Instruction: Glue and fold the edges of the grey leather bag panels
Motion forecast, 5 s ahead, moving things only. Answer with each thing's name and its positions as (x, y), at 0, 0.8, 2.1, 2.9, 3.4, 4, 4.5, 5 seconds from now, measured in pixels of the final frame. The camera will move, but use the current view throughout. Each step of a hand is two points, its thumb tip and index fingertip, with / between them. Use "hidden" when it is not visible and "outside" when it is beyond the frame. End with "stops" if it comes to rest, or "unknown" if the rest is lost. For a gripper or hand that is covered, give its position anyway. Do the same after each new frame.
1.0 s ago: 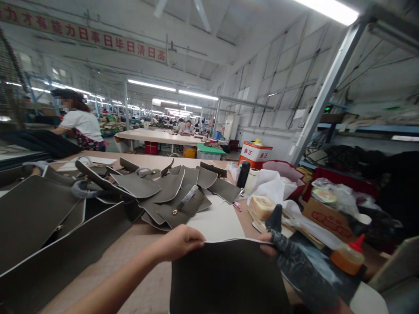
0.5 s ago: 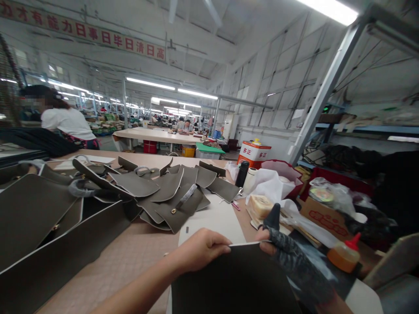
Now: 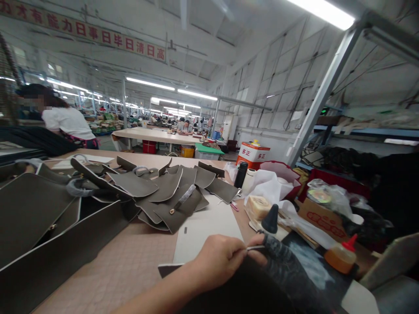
grey leather bag panel: (239, 290) (248, 290) outside outside (284, 309) (273, 282) (260, 282) (256, 285)
left hand: (245, 252)/(248, 263) (215, 262)/(212, 275) (264, 258)/(264, 261) (263, 255)/(262, 263) (255, 248)/(255, 250) (259, 249)/(256, 243) (245, 261)/(246, 258) (249, 269)/(252, 264)
right hand: (252, 248)/(248, 252) (295, 258)/(293, 257) outside/(318, 306) outside/(303, 301) unknown

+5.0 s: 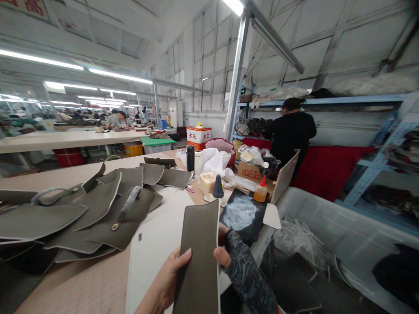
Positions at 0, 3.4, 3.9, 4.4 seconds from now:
grey leather bag panel: (175, 178) hidden (169, 177) (120, 250)

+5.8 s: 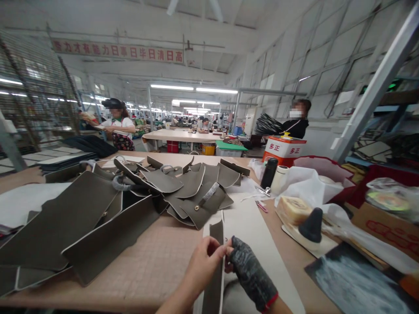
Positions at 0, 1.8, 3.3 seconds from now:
grey leather bag panel: (215, 269) (225, 249) (221, 259)
left hand: (222, 244)/(217, 250) (199, 223)/(201, 212) (216, 225)/(219, 235)
right hand: (223, 246)/(227, 254) (245, 228)/(241, 220) (242, 222)/(237, 209)

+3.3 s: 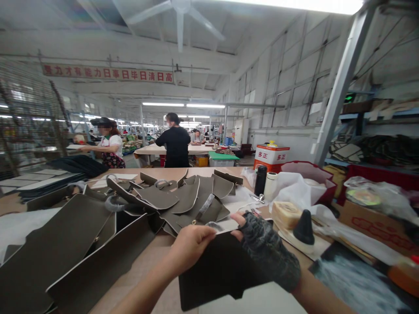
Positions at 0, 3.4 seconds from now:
grey leather bag panel: (221, 269) (211, 258)
left hand: (214, 235)/(218, 245) (177, 241)/(183, 239)
right hand: (237, 230)/(232, 217) (227, 239)/(228, 233)

